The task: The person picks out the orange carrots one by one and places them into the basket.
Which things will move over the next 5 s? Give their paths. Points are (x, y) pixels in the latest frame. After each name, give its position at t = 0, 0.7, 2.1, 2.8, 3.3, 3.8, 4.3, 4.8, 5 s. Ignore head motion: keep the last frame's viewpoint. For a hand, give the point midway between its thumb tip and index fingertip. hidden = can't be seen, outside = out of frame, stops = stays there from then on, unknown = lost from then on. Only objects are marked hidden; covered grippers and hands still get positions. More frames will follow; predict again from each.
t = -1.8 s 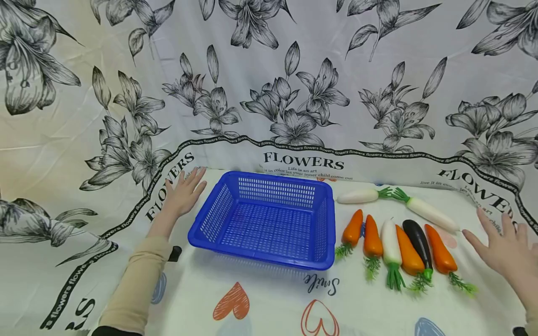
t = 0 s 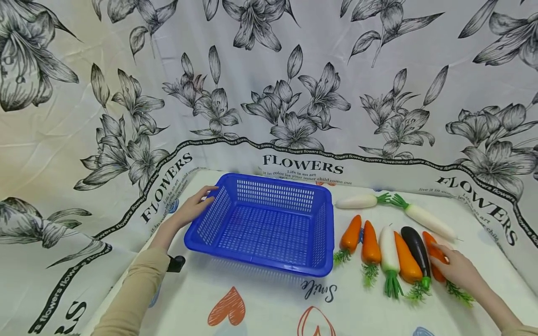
dark orange carrot: (435, 257) (436, 258) hidden (425, 245) (412, 239) (398, 232) (378, 231) (365, 223) (357, 221)

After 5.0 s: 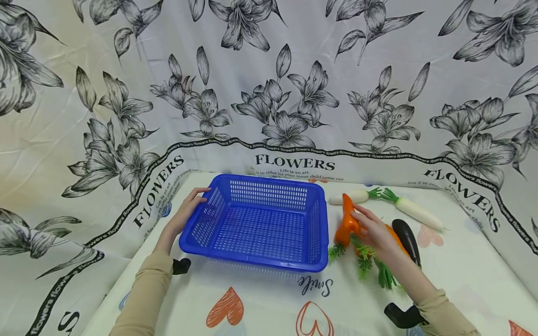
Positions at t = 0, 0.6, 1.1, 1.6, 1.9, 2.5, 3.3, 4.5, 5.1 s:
dark orange carrot: (350, 216) (336, 210) (316, 206) (300, 208) (294, 209) (286, 211) (277, 218) (272, 229) (268, 230)
right hand: (349, 209) (336, 203) (315, 202) (299, 204) (292, 203) (284, 204) (273, 210) (265, 225) (260, 227)

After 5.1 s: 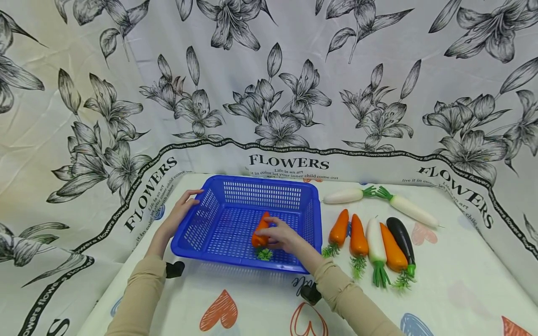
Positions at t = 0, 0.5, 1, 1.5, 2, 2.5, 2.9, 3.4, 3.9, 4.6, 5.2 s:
dark orange carrot: (261, 231) (255, 231) (251, 231) stops
right hand: (254, 228) (252, 229) (248, 233) (247, 235) (249, 232) (252, 225) (255, 225) (258, 227) (268, 229) (296, 223) (333, 225)

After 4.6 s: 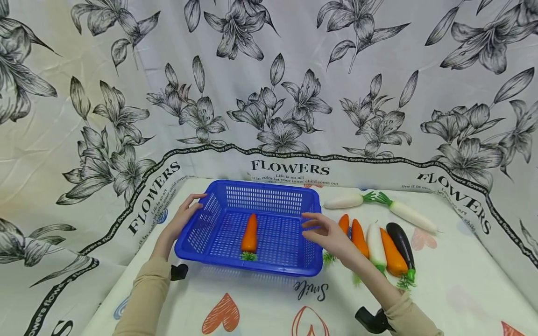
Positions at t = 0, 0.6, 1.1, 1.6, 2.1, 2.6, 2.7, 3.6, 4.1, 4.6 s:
right hand: (298, 226) (334, 229) (355, 240) (373, 239) (384, 245) (387, 250) stops

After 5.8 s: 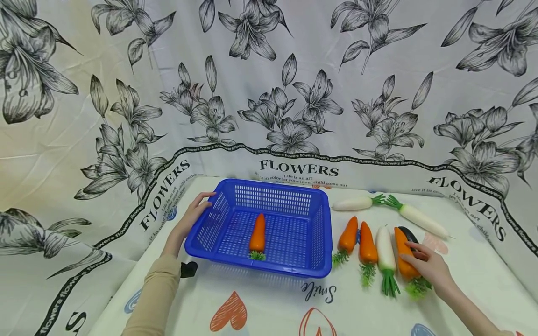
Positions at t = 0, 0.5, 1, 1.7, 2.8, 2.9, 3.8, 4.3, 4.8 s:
light orange carrot: (405, 255) (406, 253) (406, 252) (401, 244) (390, 238) (388, 238) (367, 241) (358, 236) (347, 231)
right hand: (401, 249) (401, 249) (401, 249) (397, 240) (387, 233) (385, 233) (365, 234) (357, 230) (347, 224)

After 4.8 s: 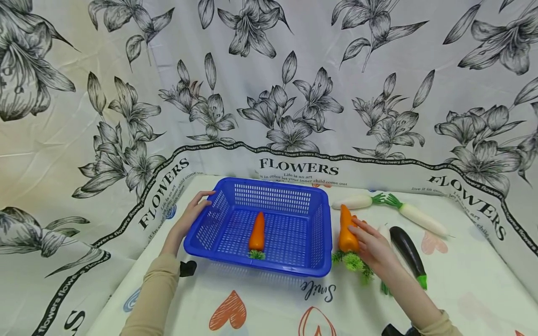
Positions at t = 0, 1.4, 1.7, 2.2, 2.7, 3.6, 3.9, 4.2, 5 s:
light orange carrot: (347, 231) (319, 220) (309, 220) (296, 221) (289, 224) (272, 228) (271, 231) (269, 233) (269, 235)
right hand: (347, 224) (320, 214) (308, 213) (294, 215) (286, 218) (267, 221) (265, 224) (264, 229) (264, 238)

